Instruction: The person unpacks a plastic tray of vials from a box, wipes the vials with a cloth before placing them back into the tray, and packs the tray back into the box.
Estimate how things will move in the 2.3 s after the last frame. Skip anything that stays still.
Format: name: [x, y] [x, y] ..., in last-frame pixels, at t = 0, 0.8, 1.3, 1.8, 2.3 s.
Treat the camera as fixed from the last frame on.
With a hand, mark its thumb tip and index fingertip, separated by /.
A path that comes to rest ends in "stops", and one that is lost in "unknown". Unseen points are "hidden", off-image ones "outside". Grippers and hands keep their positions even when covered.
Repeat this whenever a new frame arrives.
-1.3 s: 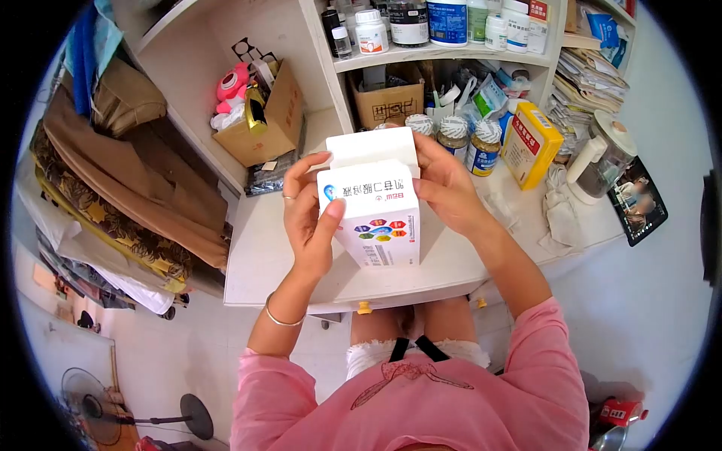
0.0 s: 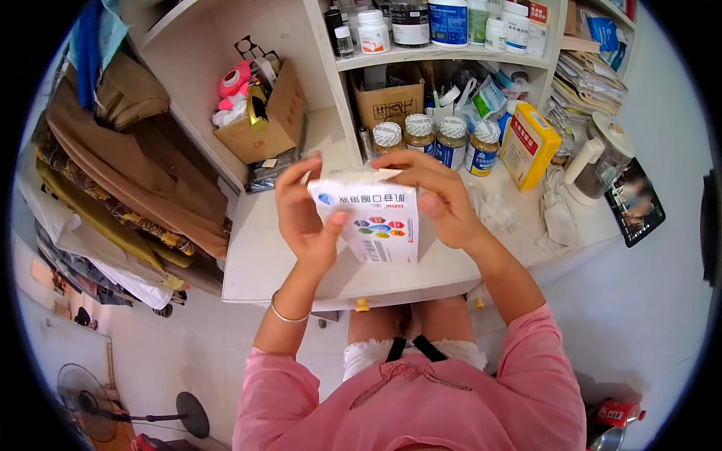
white medicine box: [372, 216] [385, 217] [375, 201] [367, 196] [374, 190]
left hand: [352, 201]/[317, 173] [366, 200]/[365, 175] [377, 200]/[370, 165] [371, 218]/[377, 156] [395, 243]/[376, 197]
right hand: [419, 182]/[388, 181] [382, 211]/[397, 168] [366, 228]/[395, 176] [376, 239]/[396, 183] [378, 266]/[398, 208]

